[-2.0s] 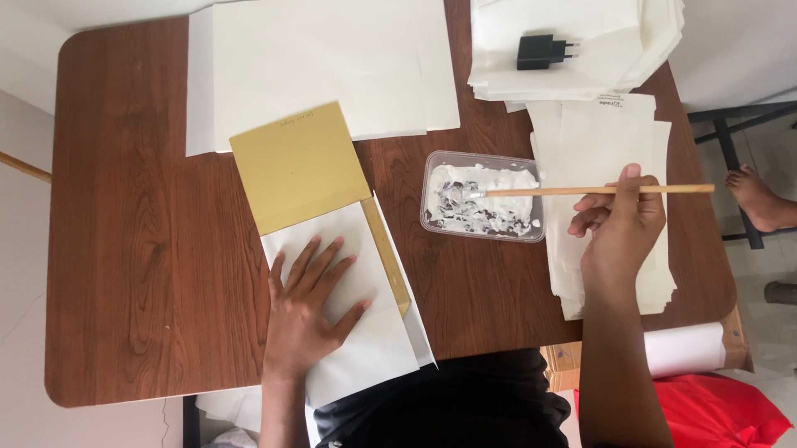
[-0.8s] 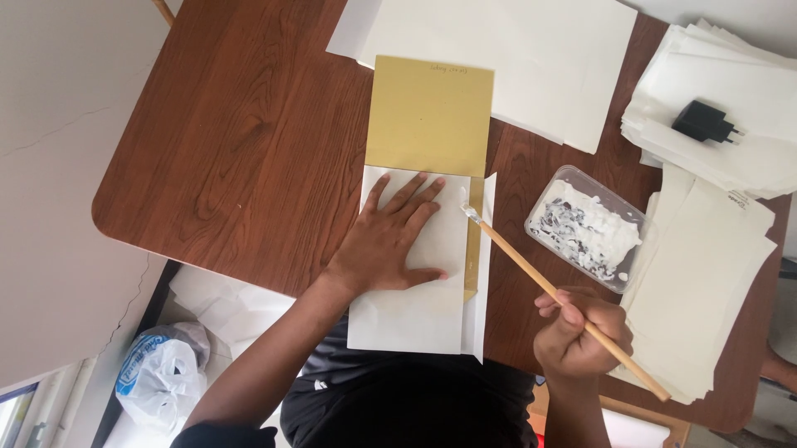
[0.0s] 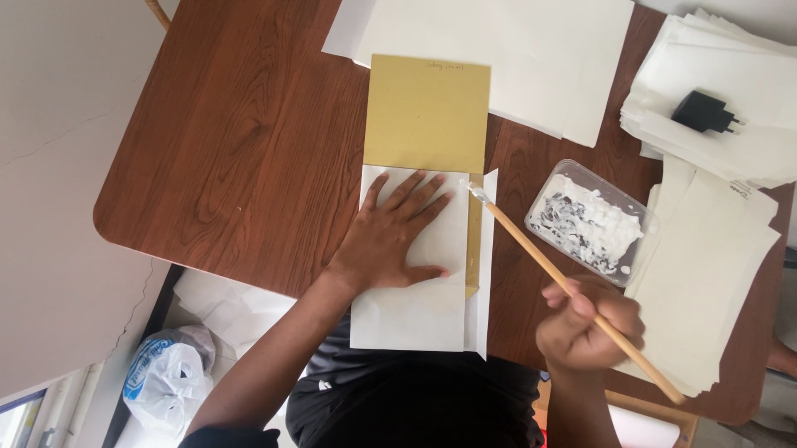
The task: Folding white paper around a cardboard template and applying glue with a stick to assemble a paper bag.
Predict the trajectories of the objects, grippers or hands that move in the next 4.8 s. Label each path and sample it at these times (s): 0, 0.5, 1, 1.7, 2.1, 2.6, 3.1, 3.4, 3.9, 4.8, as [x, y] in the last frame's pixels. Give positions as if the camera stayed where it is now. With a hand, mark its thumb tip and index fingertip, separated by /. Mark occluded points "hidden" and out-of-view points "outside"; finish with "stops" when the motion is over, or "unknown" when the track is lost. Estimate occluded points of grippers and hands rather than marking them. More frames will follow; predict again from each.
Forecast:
wooden glue stick: [577, 294] [567, 284] [566, 281] [552, 273] [624, 267] [542, 173] [541, 169] [549, 235] [562, 249] [694, 292]
left hand: [448, 277]/[449, 201] [446, 275]/[447, 192] [449, 279]/[451, 191] [448, 279]/[449, 191] [449, 285]/[451, 183] [449, 292]/[451, 194] [449, 296]/[450, 194] [448, 295]/[447, 193] [449, 294]/[449, 193] [451, 291]/[458, 183]
right hand: [596, 303]/[584, 288] [575, 283]/[560, 275] [569, 272]/[554, 277] [551, 267]/[543, 274] [636, 255]/[607, 261] [540, 141]/[539, 172] [534, 145]/[540, 167] [539, 214]/[539, 217] [569, 239]/[556, 251] [789, 329]/[733, 316]

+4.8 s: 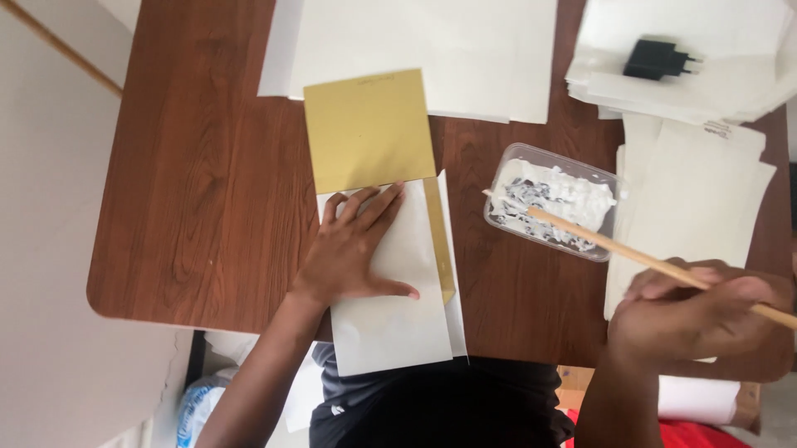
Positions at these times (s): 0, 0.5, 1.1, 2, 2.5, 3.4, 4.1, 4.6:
wooden glue stick: [648, 261] [688, 273] [672, 250] [673, 243] [535, 342] [543, 235] [564, 281] [531, 269]
left hand: [418, 302]/[402, 195] [425, 276]/[417, 204] [439, 303]/[420, 204] [414, 297]/[397, 243] [416, 308]/[389, 236] [423, 314]/[382, 232] [425, 314]/[385, 231] [399, 267]/[384, 236]
right hand: [742, 287]/[697, 279] [717, 273]/[677, 270] [709, 237]/[663, 255] [745, 261]/[697, 253] [588, 398]/[568, 366] [545, 233]/[533, 241] [556, 282]/[546, 271] [525, 271]/[524, 258]

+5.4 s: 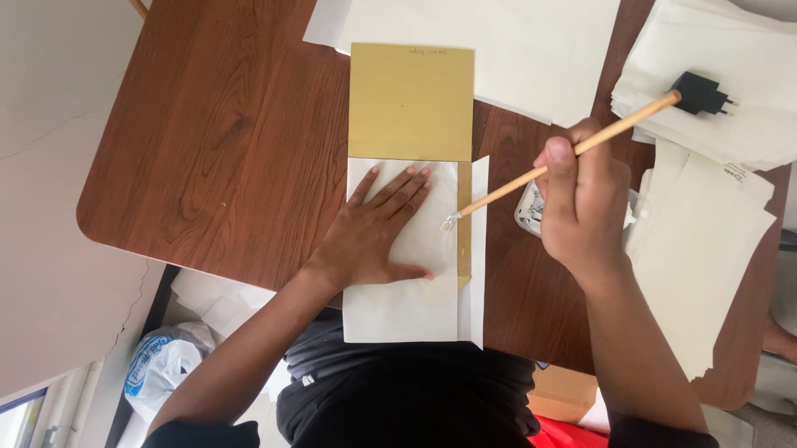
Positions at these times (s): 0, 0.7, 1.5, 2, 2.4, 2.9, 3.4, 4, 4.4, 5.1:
wooden glue stick: [563, 158] [591, 225] [578, 261] [580, 222] [533, 181] [561, 320] [600, 324] [692, 302] [683, 287] [681, 289]
left hand: [436, 275]/[433, 188] [436, 276]/[430, 182] [434, 295]/[432, 188] unknown
right hand: [565, 141]/[546, 165] [577, 217]/[567, 224] [567, 250]/[542, 264] [586, 209]/[558, 237] [530, 164]/[518, 189] [553, 316]/[533, 315] [585, 326]/[564, 318] [708, 306]/[688, 299] [714, 294]/[680, 284] [740, 298]/[688, 289]

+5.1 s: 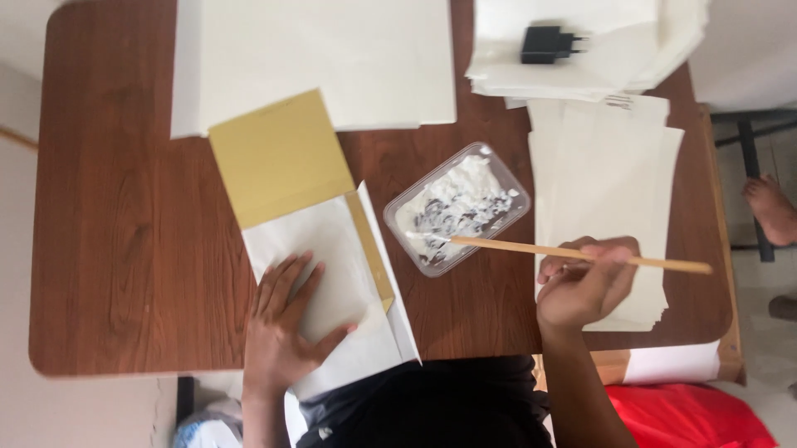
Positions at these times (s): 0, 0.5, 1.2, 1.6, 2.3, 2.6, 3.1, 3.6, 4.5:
wooden glue stick: [570, 253] [580, 337] [494, 371] [455, 396] [425, 259] [439, 282] [456, 342] [471, 356] [399, 273]
left hand: [354, 318]/[319, 266] [348, 326]/[313, 278] [338, 322]/[310, 277] [339, 321]/[312, 278] [349, 329]/[313, 274] [348, 329]/[312, 274] [349, 327]/[312, 274] [351, 329]/[314, 274] [365, 350]/[314, 272]
right hand: [618, 247]/[581, 248] [593, 346]/[576, 323] [519, 400]/[527, 398] [483, 430]/[475, 415] [411, 255]/[416, 262] [425, 279]/[428, 270] [435, 345]/[433, 329] [466, 369]/[458, 343] [384, 259]/[398, 279]

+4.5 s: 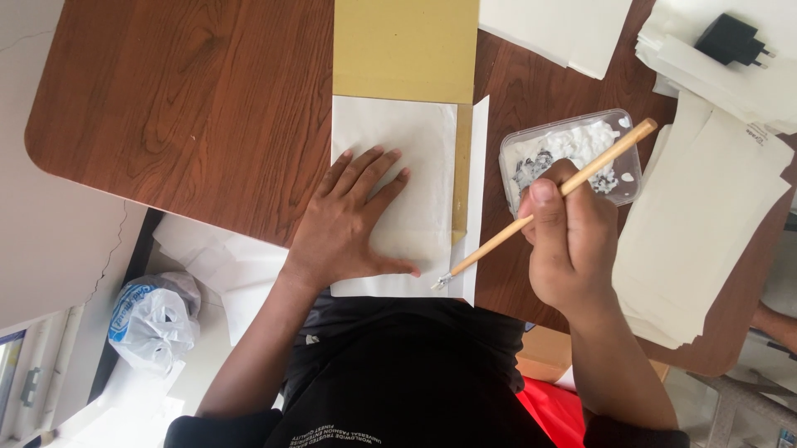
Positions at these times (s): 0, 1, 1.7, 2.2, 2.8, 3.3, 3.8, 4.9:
wooden glue stick: [545, 205] [497, 363] [595, 329] [585, 210] [539, 369] [572, 277] [560, 319] [536, 356]
right hand: [546, 183]/[530, 212] [540, 400]/[518, 402] [596, 339]/[567, 329] [584, 193]/[556, 220] [559, 400]/[536, 371] [567, 273]/[549, 284] [538, 309]/[524, 300] [528, 381]/[513, 342]

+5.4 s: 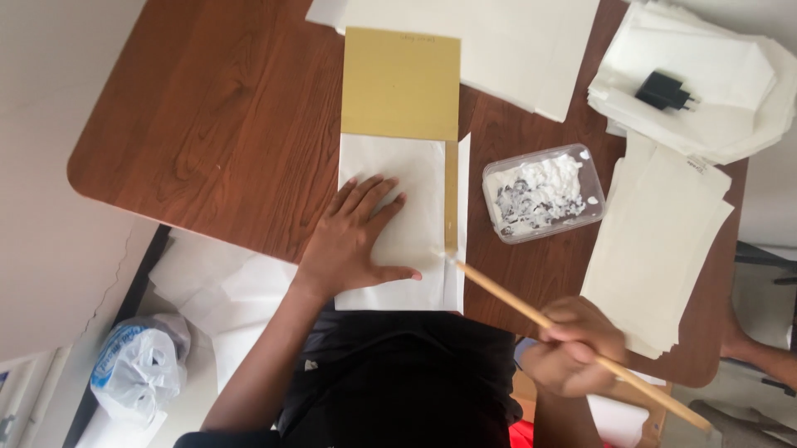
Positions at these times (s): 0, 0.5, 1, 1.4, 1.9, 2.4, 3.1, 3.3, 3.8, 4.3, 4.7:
wooden glue stick: [575, 340] [669, 193] [596, 160] [590, 153] stops
left hand: [421, 282]/[406, 198] [427, 259]/[415, 200] [395, 224]/[405, 201] [397, 220]/[411, 192] [410, 246]/[416, 177] [426, 275]/[419, 173] [430, 261]/[420, 172] stops
right hand: [573, 349]/[541, 329] [721, 174]/[680, 190] [609, 139]/[600, 157] [598, 217]/[606, 214] [453, 311]/[471, 273] [455, 294]/[452, 300] [447, 293]/[442, 296] stops

